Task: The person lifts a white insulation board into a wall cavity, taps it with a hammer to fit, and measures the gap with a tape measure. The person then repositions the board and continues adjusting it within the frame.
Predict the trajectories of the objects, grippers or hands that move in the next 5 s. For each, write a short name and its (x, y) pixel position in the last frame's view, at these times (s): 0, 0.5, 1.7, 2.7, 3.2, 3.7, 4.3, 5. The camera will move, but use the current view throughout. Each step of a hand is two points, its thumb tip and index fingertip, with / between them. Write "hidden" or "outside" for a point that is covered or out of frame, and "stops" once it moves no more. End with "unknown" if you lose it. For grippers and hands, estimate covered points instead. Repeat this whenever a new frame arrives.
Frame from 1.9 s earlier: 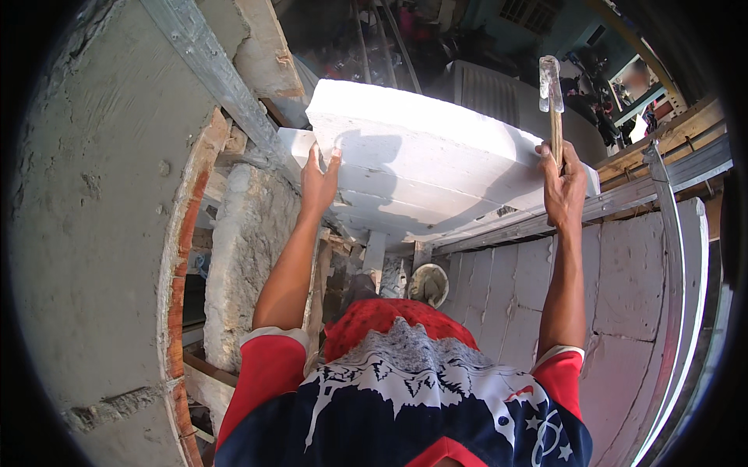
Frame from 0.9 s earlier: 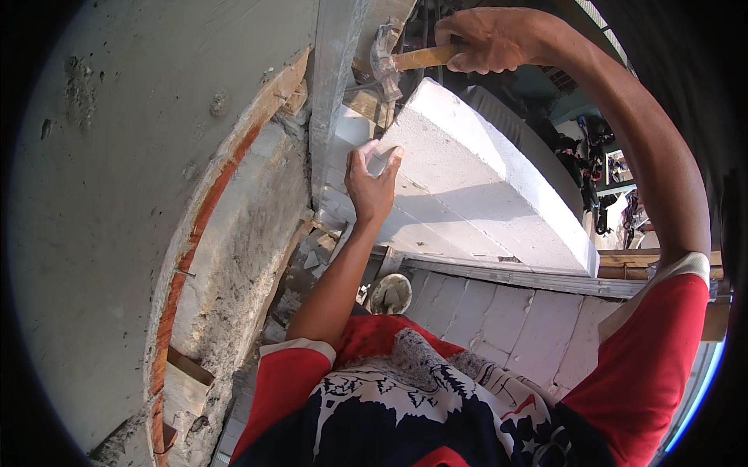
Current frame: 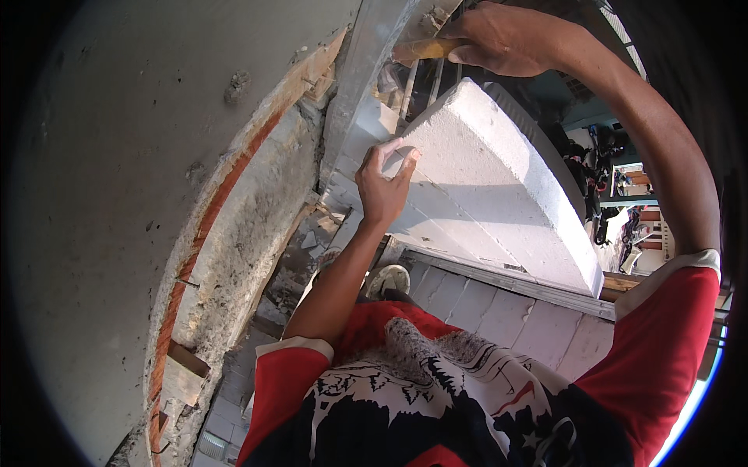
claw hammer with wooden handle: (425, 49) (427, 53) (589, 285) (586, 253) (570, 206) (551, 212) (582, 217) (584, 188)
left hand: (414, 156)/(398, 142) (391, 157)/(382, 137) (404, 140)/(382, 120) (412, 140)/(384, 112) (387, 228)/(365, 199) (322, 289)/(311, 278) (309, 341)/(304, 337) (331, 374)/(330, 369)
right hand: (456, 54)/(452, 39) (467, 54)/(458, 37) (583, 322)/(585, 318) (581, 299)/(585, 288) (587, 258)/(594, 241) (570, 253)/(584, 232) (587, 249)/(592, 227) (592, 228)/(590, 208)

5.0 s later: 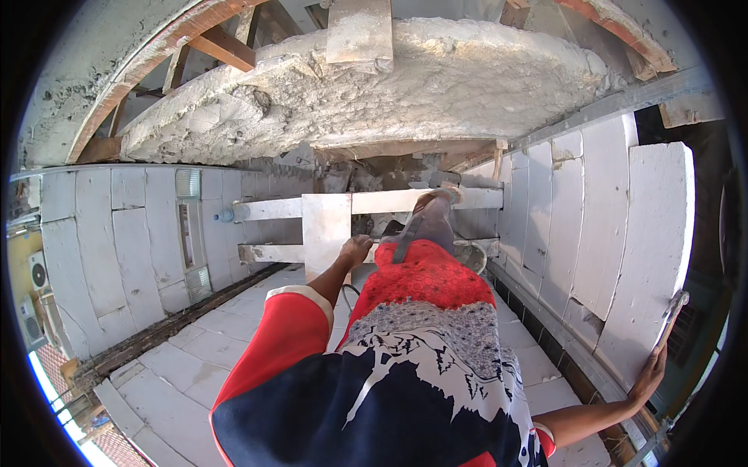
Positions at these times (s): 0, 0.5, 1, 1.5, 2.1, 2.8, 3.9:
claw hammer with wooden handle: (669, 327) (665, 335) (664, 341) hidden hidden hidden (664, 344)
tape measure with yellow blade: hidden hidden hidden hidden hidden (387, 161) (504, 262)
left hand: (371, 243)/(372, 243) (367, 248)/(365, 245) (370, 217)/(367, 211) (415, 202)/(410, 199) (407, 183)/(399, 169) (391, 168)/(386, 157) (514, 227)/(517, 226)
right hand: (658, 350)/(664, 340) (656, 354)/(662, 345) (653, 366)/(667, 363) (494, 288)/(507, 277) (398, 284)/(412, 281) (410, 287)/(419, 283) (489, 267)/(525, 252)

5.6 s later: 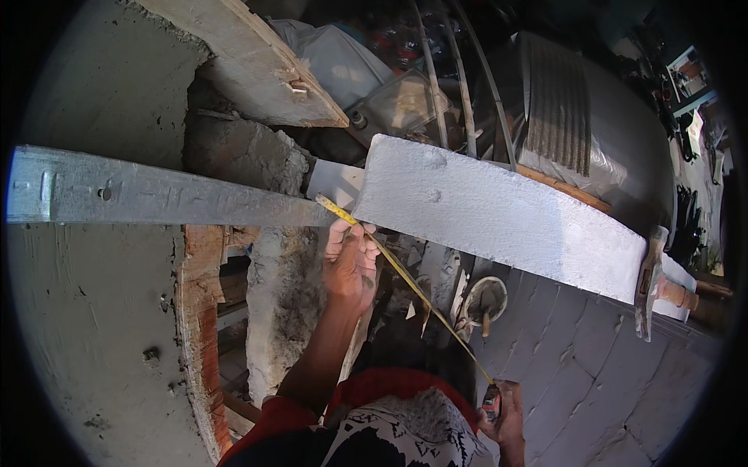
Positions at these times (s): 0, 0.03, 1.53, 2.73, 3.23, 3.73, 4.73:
left hand: (353, 229)/(354, 218) (352, 227)/(353, 216) (362, 184)/(361, 169) (360, 181)/(363, 167) (362, 181)/(367, 166) (363, 183)/(366, 169) (362, 184)/(364, 172)
right hand: (478, 412)/(495, 382) (478, 412)/(495, 382) (479, 396)/(499, 365) (465, 413)/(489, 375) (461, 415)/(485, 378) (466, 410)/(489, 376) (462, 409)/(487, 371)

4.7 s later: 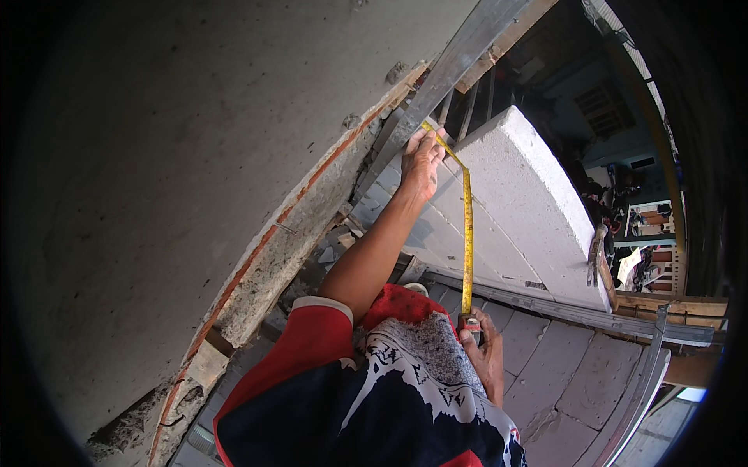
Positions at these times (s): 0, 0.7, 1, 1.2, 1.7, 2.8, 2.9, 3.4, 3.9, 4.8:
tape measure with yellow blade: (470, 327) (470, 327) (469, 332) (466, 335) (475, 333) (471, 328) (471, 328) (468, 327) (454, 339) (395, 348)
left hand: (432, 133)/(429, 129) (436, 133)/(436, 127) (446, 145)/(446, 140) (442, 151)/(441, 145) (463, 119)/(457, 113) (457, 110)/(453, 105) (457, 110)/(454, 104) (458, 112)/(458, 108) (432, 211)/(436, 210) (374, 347)/(374, 339)
right hand: (459, 332)/(469, 313) (460, 333)/(471, 312) (460, 335)/(471, 318) (457, 338)/(468, 319) (488, 328)/(480, 315) (487, 322)/(474, 309) (487, 322)/(473, 309) (476, 321)/(474, 307) (445, 341)/(453, 318) (387, 358)/(389, 331)

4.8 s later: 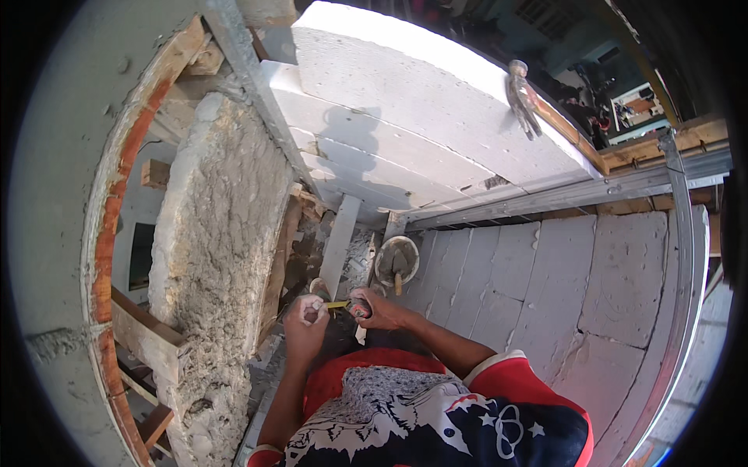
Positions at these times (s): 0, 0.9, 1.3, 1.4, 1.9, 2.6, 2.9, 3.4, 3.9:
tape measure with yellow blade: (358, 308) (296, 303) (297, 310) (299, 308) (299, 299) (291, 296) (286, 293) hidden hidden
left hand: (324, 311)/(321, 302) (298, 313)/(295, 310) (297, 316)/(294, 314) (298, 315)/(295, 314) (299, 306)/(298, 305) (292, 304)/(289, 303) (293, 299)/(284, 301) (310, 332)/(307, 331) (296, 364)/(293, 361)
right hand: (358, 322)/(354, 292) (364, 339)/(364, 322) (372, 353)/(373, 339) (373, 352)/(375, 340) (375, 351)/(376, 340) (378, 348)/(378, 339) (379, 345)/(380, 338) (376, 338)/(378, 331) (377, 319)/(376, 308)

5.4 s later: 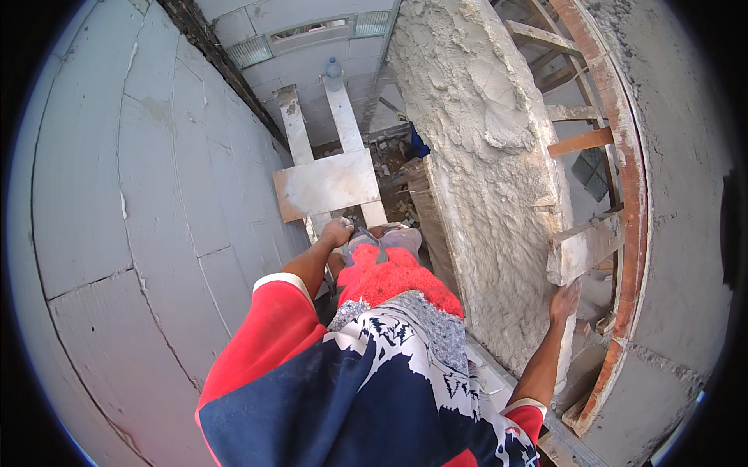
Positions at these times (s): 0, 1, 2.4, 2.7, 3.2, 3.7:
left hand: (353, 228)/(349, 226) (337, 236)/(335, 236) (339, 239)/(337, 238) (337, 239)/(335, 237) stops

